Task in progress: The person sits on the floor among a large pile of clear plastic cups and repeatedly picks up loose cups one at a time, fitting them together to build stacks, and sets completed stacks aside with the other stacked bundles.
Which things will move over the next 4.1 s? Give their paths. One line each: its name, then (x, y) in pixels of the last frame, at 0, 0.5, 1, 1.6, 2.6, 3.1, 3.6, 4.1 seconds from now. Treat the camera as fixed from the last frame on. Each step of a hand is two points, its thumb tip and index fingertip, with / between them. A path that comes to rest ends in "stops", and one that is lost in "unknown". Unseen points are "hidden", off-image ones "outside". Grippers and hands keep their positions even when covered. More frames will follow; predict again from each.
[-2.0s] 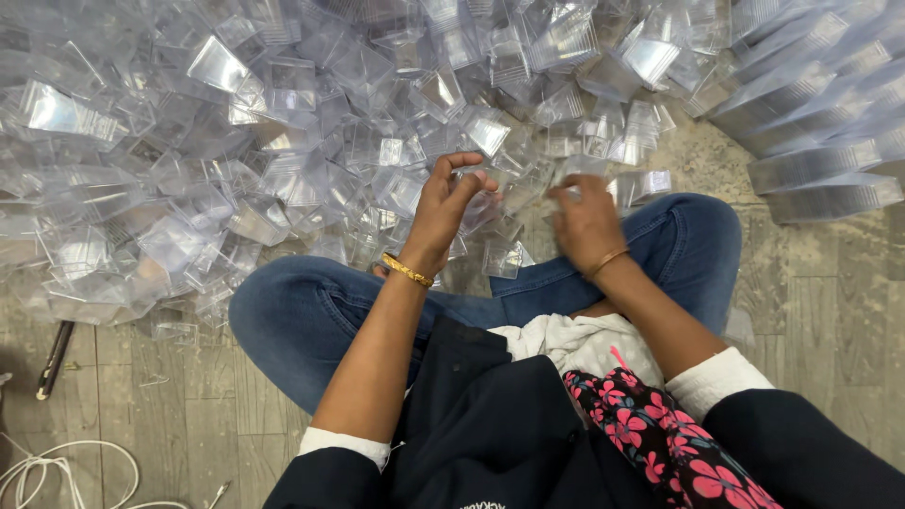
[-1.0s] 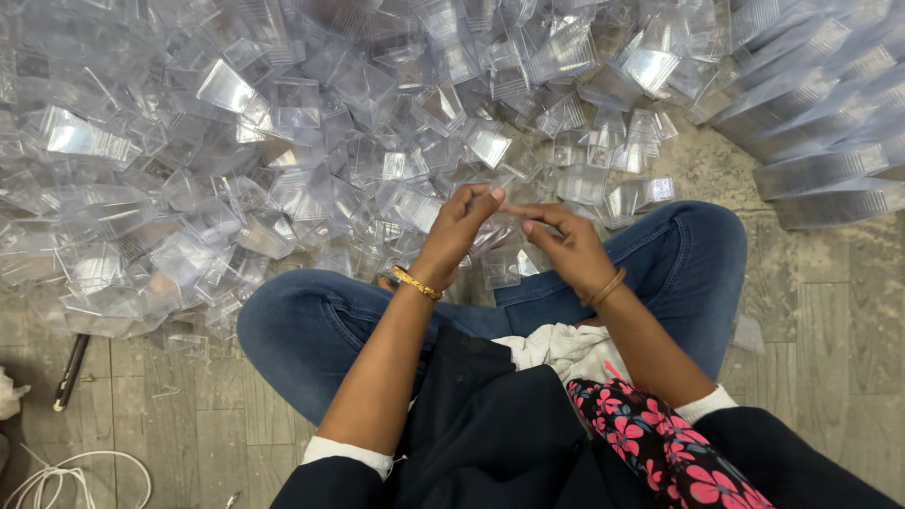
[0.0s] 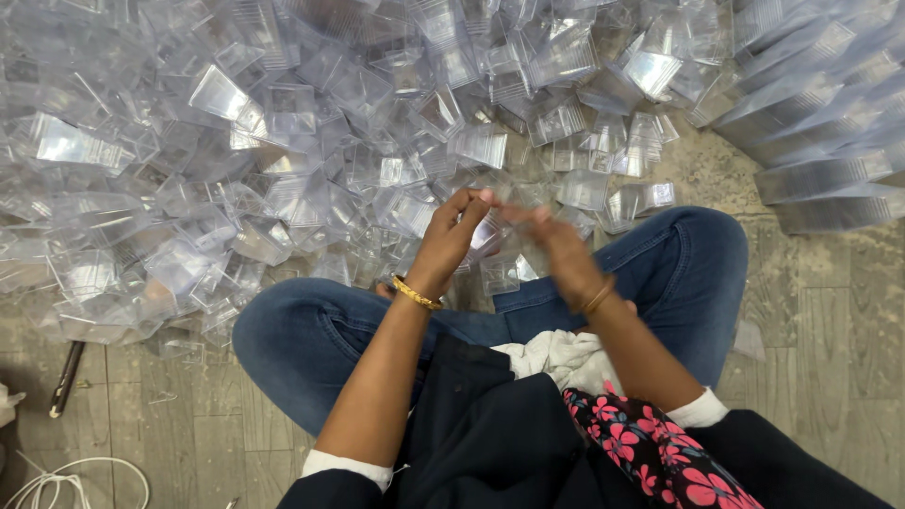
stack of clear plastic cups: (484, 233) (485, 226) (509, 246) (489, 237) (481, 218) (492, 211) (499, 242) (488, 229)
clear plastic cup: (583, 191) (597, 184) (528, 232) hidden hidden hidden hidden hidden
left hand: (486, 197)/(496, 205) (487, 195)/(489, 204) (513, 221)/(531, 220) (496, 210)/(505, 202) (475, 193)/(491, 179) (487, 197)/(485, 180) (513, 211)/(514, 199) (483, 190)/(483, 198)
right hand: (539, 214)/(508, 218) (610, 178)/(605, 176) (540, 218)/(530, 205) (589, 201)/(590, 192) (557, 178)/(550, 166) (538, 177)/(543, 169) (570, 187)/(569, 177) (668, 124)/(659, 111)

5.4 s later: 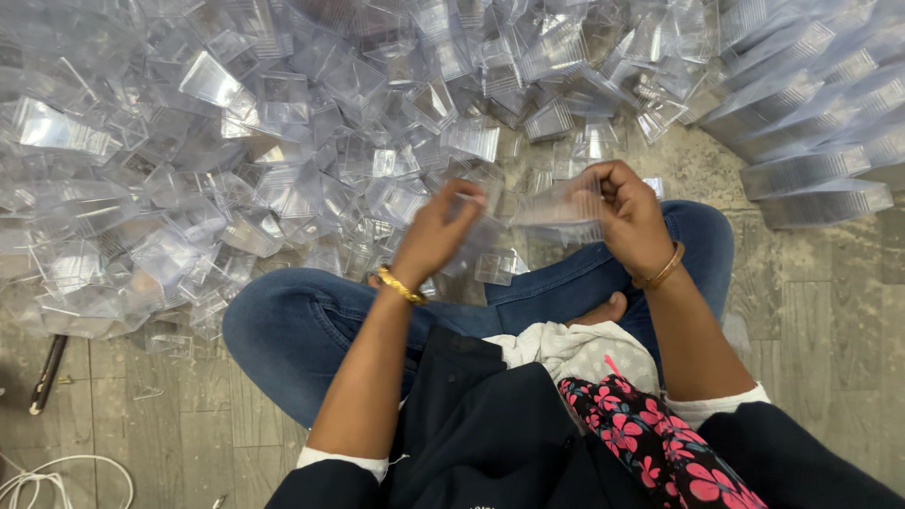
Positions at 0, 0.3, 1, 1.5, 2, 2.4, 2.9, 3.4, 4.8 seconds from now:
stack of clear plastic cups: (477, 235) (465, 227) (475, 239) (467, 228) (435, 218) (404, 211) (421, 204) (422, 203) (476, 245)
short stack of shiny clear cups: (561, 206) (511, 265) (589, 198) hidden hidden hidden hidden hidden hidden
short stack of clear cups: (471, 139) (471, 139) (471, 139) (471, 139) (560, 138) (520, 203) (532, 184) (523, 237) (498, 218)
left hand: (482, 201)/(483, 193) (470, 188)/(463, 196) (485, 205)/(477, 209) (461, 188)/(474, 178) (425, 167)/(435, 172) (401, 150)/(405, 159) (419, 152)/(419, 159) (423, 151)/(420, 158) (490, 196)/(494, 182)
right hand: (578, 203)/(576, 186) (532, 246)/(531, 234) (611, 184)/(606, 171) (504, 172)/(516, 123) (561, 133)/(580, 104) (513, 184)/(520, 129) (537, 218)/(547, 158) (515, 263)/(524, 209) (508, 194)/(503, 189)

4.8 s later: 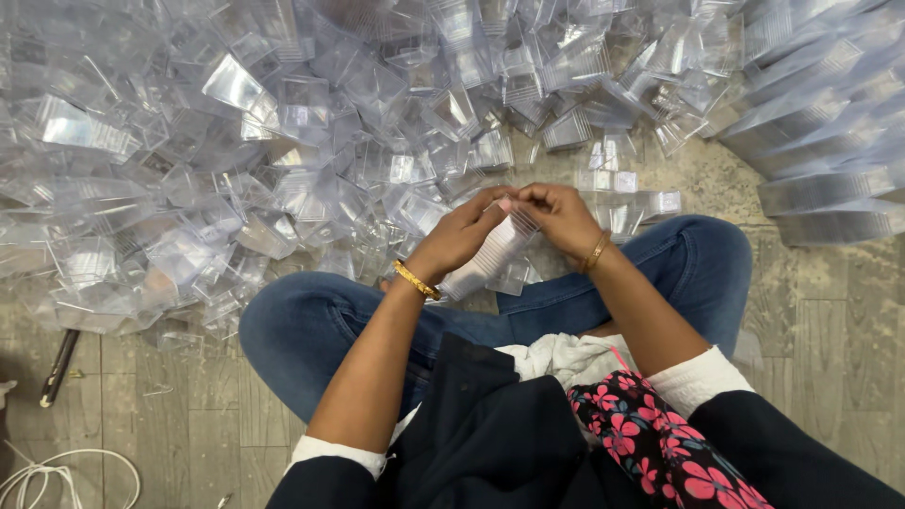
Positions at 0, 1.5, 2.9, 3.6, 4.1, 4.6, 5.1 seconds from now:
stack of clear plastic cups: (488, 252) (475, 183) (788, 172) stops
clear plastic cup: hidden hidden hidden (534, 168) (487, 187) (488, 192) (496, 201)
left hand: (504, 203)/(508, 189) (420, 148)/(424, 110) (453, 173)/(478, 178) (469, 174)/(483, 169) (507, 208)/(498, 163) (513, 215)/(501, 162) (520, 225)/(508, 165)
right hand: (521, 200)/(516, 195) (486, 254)/(517, 209) (697, 128)/(712, 111) (538, 195)/(558, 132) (531, 219)/(526, 174) (530, 217)/(516, 197) (527, 216)/(517, 191)

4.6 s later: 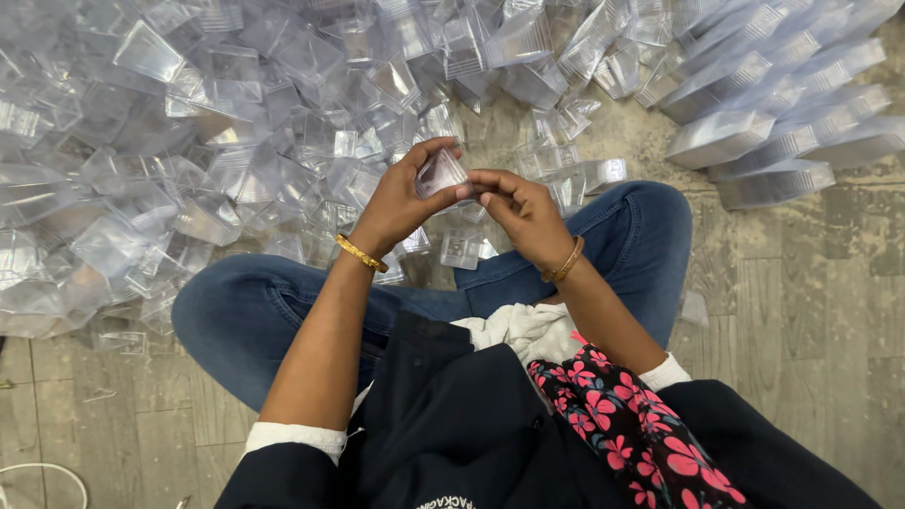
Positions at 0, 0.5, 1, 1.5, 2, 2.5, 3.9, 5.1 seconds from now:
stack of clear plastic cups: hidden hidden hidden hidden (562, 210) (458, 174) (436, 182) (452, 199)
left hand: (467, 194)/(452, 142) (474, 204)/(458, 143) (472, 209)/(455, 144) (446, 362)/(458, 344) (443, 304)/(470, 282) (423, 159)/(440, 155) (433, 159)/(424, 161) (467, 179)/(457, 154)
right hand: (485, 196)/(470, 177) (481, 194)/(470, 171) (484, 196)/(476, 179) (544, 305)/(542, 286) (545, 193)/(539, 181) (488, 190)/(487, 150) (594, 174)/(586, 167) (484, 190)/(474, 182)

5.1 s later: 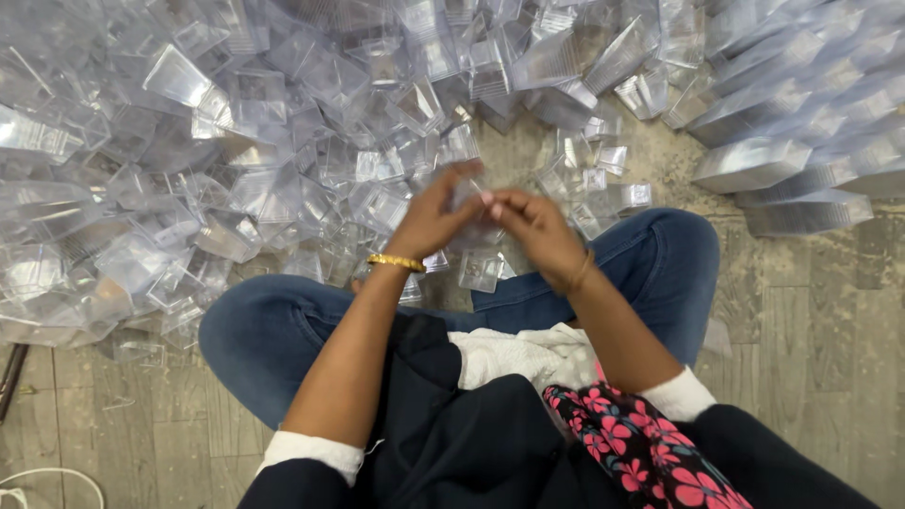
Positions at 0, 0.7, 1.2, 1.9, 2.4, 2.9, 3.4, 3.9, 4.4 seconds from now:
stack of clear plastic cups: (471, 215) (460, 201) (479, 220) (485, 234) (469, 224) (484, 249) (475, 222) (465, 214) (486, 260)
clear plastic cup: hidden (606, 203) (563, 200) hidden hidden hidden hidden hidden hidden
short stack of clear cups: (561, 105) (561, 105) (561, 105) (573, 122) (552, 154) (552, 154) (552, 154) (557, 177) (530, 237)
left hand: (488, 197)/(478, 170) (469, 166)/(454, 176) (493, 200)/(485, 167) (493, 213)/(492, 169) (475, 198)/(476, 163) (491, 218)/(498, 175) (478, 196)/(482, 160) (473, 192)/(478, 155) (505, 226)/(509, 183)
right hand: (504, 206)/(494, 198) (637, 193)/(643, 194) (579, 189)/(576, 187) (528, 201)/(519, 189) (587, 142)/(592, 119) (518, 188)/(517, 185) (548, 175)/(554, 162) (554, 200)/(559, 155) (548, 258)/(522, 196)

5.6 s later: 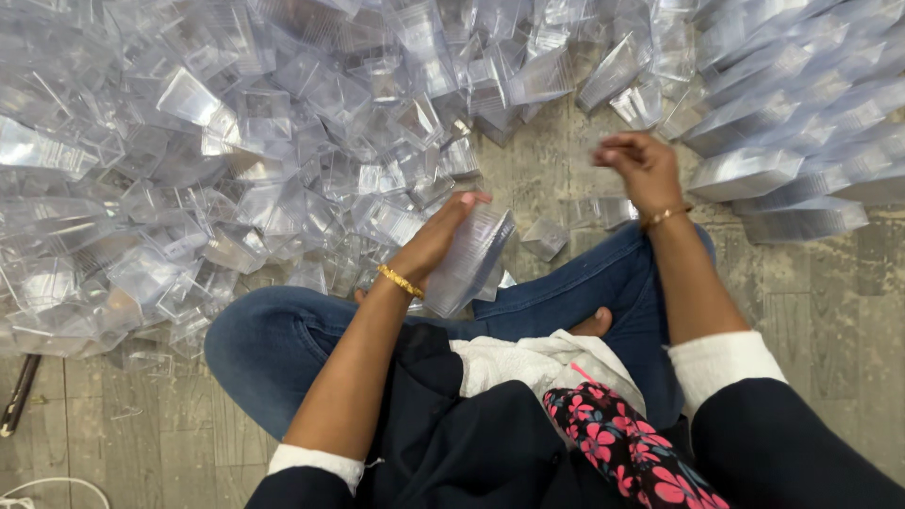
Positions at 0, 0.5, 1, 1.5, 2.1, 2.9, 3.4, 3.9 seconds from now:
stack of clear plastic cups: (468, 260) (467, 249) (426, 183) (477, 177) (465, 169) (477, 231) (765, 205) (789, 168)
left hand: (467, 199)/(488, 204) (457, 182)/(486, 188) (359, 159)/(381, 126) (492, 216)/(417, 124) (482, 211)/(403, 116) (449, 177)/(478, 156) (417, 161)/(432, 151) (400, 162)/(407, 146)
right hand: (604, 152)/(602, 141) (596, 207)/(579, 175) (519, 264)/(510, 220) (529, 236)/(525, 204) (520, 233)/(525, 188) (459, 301)/(484, 195) (798, 213)/(781, 194) (861, 156)/(810, 151)

